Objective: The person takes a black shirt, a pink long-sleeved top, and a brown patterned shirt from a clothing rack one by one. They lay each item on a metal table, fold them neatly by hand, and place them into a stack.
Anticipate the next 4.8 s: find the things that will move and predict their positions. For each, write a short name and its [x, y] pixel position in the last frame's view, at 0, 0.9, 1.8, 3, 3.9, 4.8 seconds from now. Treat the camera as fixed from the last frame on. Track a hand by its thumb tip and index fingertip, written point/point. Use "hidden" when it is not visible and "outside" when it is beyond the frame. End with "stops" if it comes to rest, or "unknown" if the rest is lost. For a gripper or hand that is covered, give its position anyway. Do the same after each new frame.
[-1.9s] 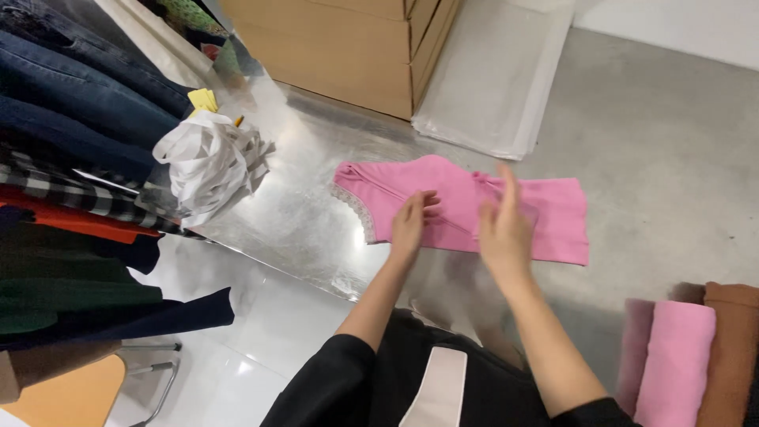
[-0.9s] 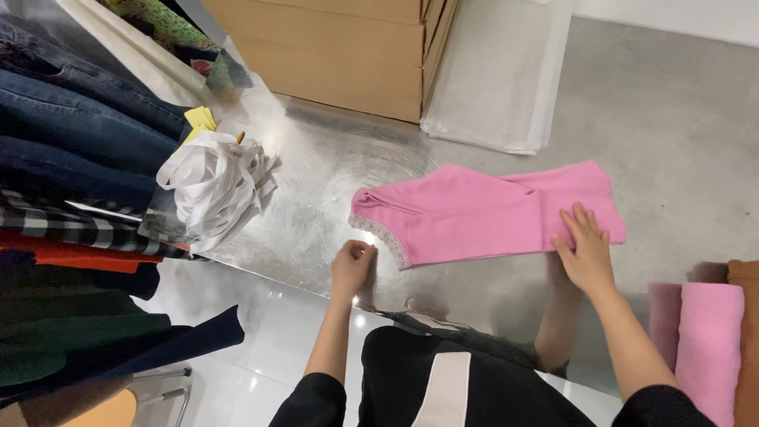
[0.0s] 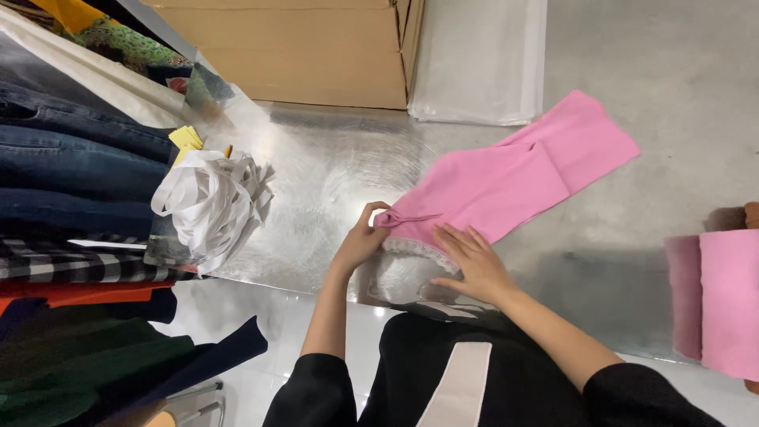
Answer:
pink long-sleeved top: [504, 184] [542, 192] [551, 173] [558, 167] [549, 180] [546, 199]
left hand: [388, 232]/[390, 210] [475, 284]/[478, 283] [483, 259]/[499, 235] [506, 229]/[495, 208] [504, 202]/[491, 197] [518, 212]/[506, 214]
right hand: [429, 285]/[430, 233] [558, 261]/[551, 251] [519, 264]/[516, 249] [527, 235]/[526, 221] [519, 243]/[531, 219] [524, 254]/[545, 220]

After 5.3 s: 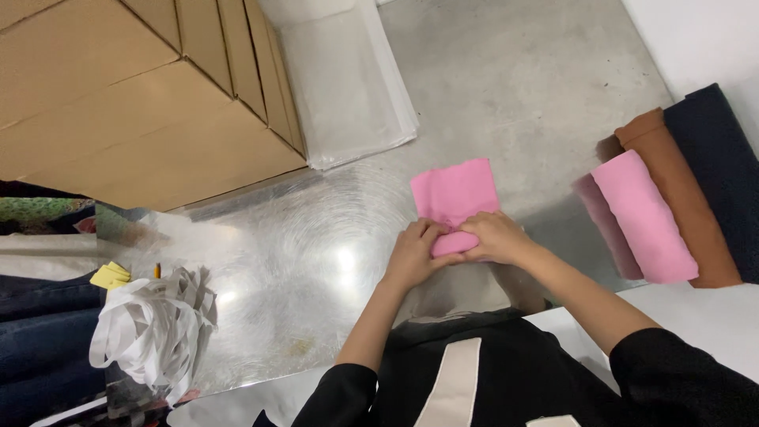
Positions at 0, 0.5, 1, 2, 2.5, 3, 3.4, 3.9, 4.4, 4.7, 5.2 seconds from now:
pink long-sleeved top: [457, 208] [454, 215] [450, 209] [441, 191] [496, 193] [591, 219] [609, 212] [610, 211] [602, 236] hidden hidden
left hand: [460, 257]/[447, 233] [442, 219]/[438, 223] [448, 228]/[440, 210] [438, 229]/[424, 194] [464, 233]/[472, 202] [521, 248]/[532, 222] [520, 248]/[534, 221] [489, 246]/[499, 227] [373, 274]/[362, 251] [319, 349]/[302, 333] outside
right hand: [454, 264]/[460, 237] [459, 262]/[458, 219] [447, 243]/[450, 207] [424, 199]/[447, 185] [476, 198]/[501, 170] [567, 227]/[600, 200] [566, 225]/[573, 193] [558, 225]/[572, 194] [402, 280]/[386, 257] [356, 312]/[330, 304] [300, 413]/[273, 406]

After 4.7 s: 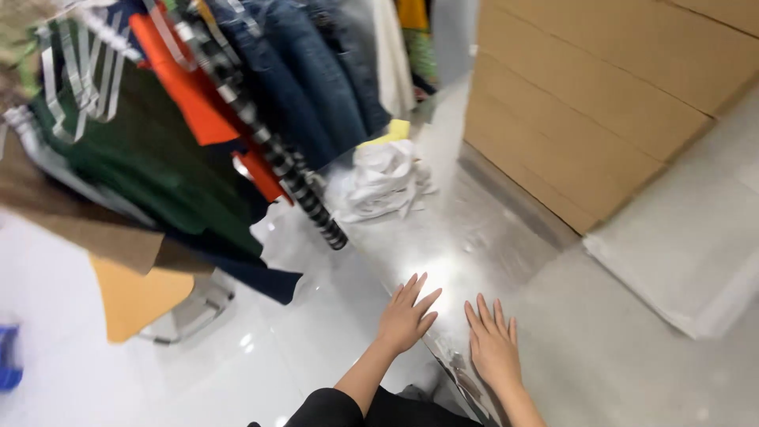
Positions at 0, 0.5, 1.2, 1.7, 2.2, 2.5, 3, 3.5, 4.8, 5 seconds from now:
brown patterned shirt: [89, 225] [89, 225] [89, 225] [73, 199] [105, 206] [105, 207] [101, 213] [132, 259] [290, 274] [332, 307]
left hand: [436, 313]/[441, 290] [358, 314]/[346, 293] [98, 199]/[126, 212] outside outside [21, 201]/[15, 209] [10, 201]/[12, 209] outside [170, 244]/[171, 231] [218, 264]/[232, 251]
right hand: [472, 332]/[467, 303] [375, 317]/[369, 291] [143, 191]/[158, 206] outside outside outside outside outside [201, 242]/[194, 243] [258, 278]/[251, 279]

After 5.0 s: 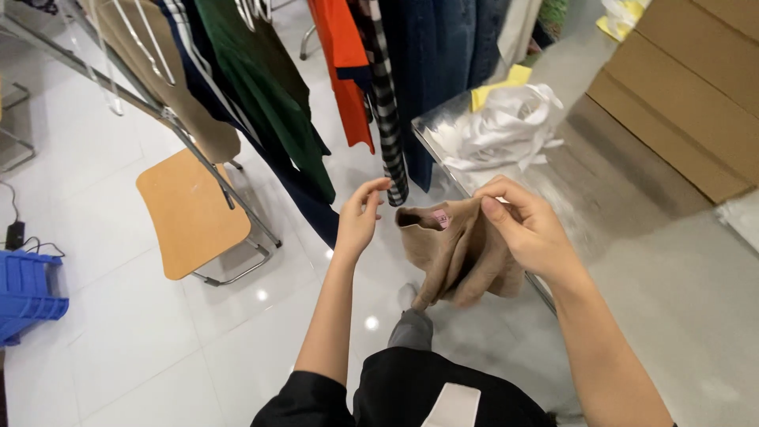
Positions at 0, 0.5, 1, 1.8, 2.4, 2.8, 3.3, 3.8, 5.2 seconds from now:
brown patterned shirt: [460, 253] [590, 379] outside outside outside outside outside outside outside
left hand: [375, 192]/[388, 180] [539, 301]/[559, 295] [578, 393]/[575, 385] outside outside outside outside outside outside
right hand: [483, 199]/[468, 201] [727, 367]/[685, 369] outside outside outside outside outside outside outside

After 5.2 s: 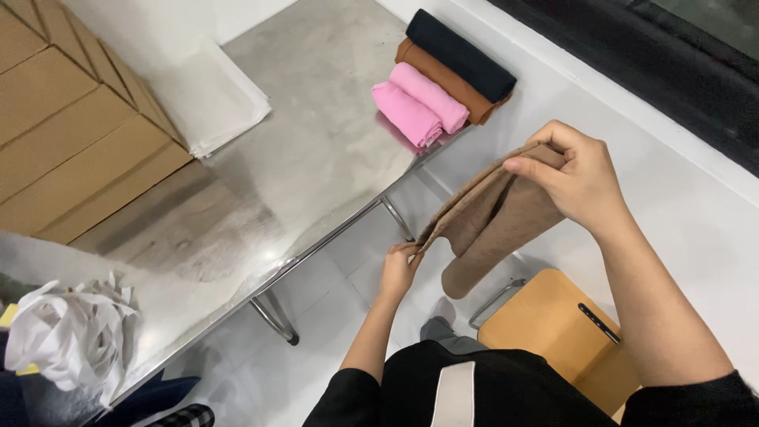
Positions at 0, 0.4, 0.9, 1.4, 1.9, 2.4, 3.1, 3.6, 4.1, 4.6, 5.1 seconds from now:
brown patterned shirt: [496, 216] [490, 221] [495, 210] [470, 197] [355, 185] [299, 102] [322, 114] [316, 104] [310, 105] [327, 128] [322, 119]
left hand: [424, 253]/[424, 251] [367, 232]/[368, 227] [388, 208]/[391, 200] [327, 197]/[326, 186] [157, 184]/[155, 177] [126, 111]/[127, 111] [202, 120]/[197, 132] [203, 117]/[195, 124] [292, 78]/[296, 72] [280, 140]/[280, 140] [269, 96]/[271, 93]
right hand: [505, 162]/[527, 163] [555, 169]/[559, 156] [597, 178]/[593, 168] [574, 126]/[575, 119] [398, 80]/[402, 71] outside [310, 58]/[320, 59] [262, 125]/[258, 123] [309, 69]/[315, 84] [326, 132]/[355, 98] [329, 42]/[341, 37]

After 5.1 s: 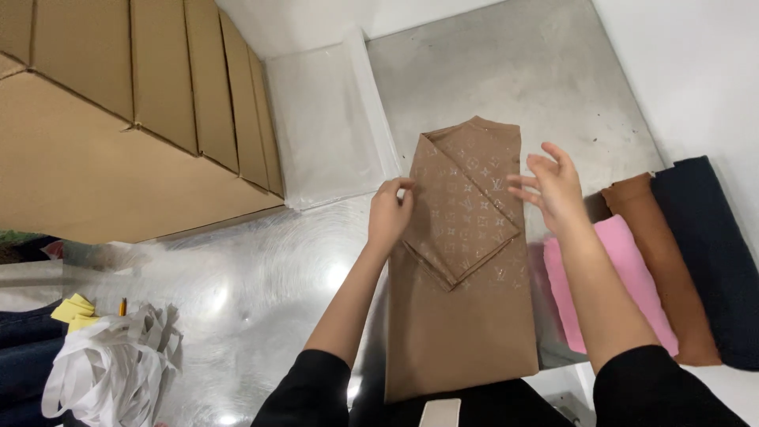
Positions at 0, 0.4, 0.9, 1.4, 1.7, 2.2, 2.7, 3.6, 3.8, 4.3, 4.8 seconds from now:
brown patterned shirt: [463, 261] [468, 246] [461, 260] [459, 267] [460, 269] [463, 276] [463, 283] [466, 302] [466, 306] [464, 322] [468, 330]
left hand: [408, 194]/[412, 185] [437, 142]/[416, 123] [425, 177]/[427, 166] [426, 173]/[424, 168] [430, 166]/[428, 162] [427, 201]/[426, 200] [417, 193]/[419, 189] [438, 275]/[423, 225] [442, 282]/[428, 227] [423, 250]/[423, 238] [420, 279]/[425, 274]
right hand: [530, 161]/[547, 147] [525, 122]/[532, 127] [522, 148]/[516, 143] [500, 171]/[508, 159] [493, 179]/[491, 165] [496, 180]/[497, 167] [498, 209]/[502, 193] [470, 226]/[474, 206] [472, 232]/[476, 211] [481, 256]/[478, 248] [458, 268]/[466, 244]

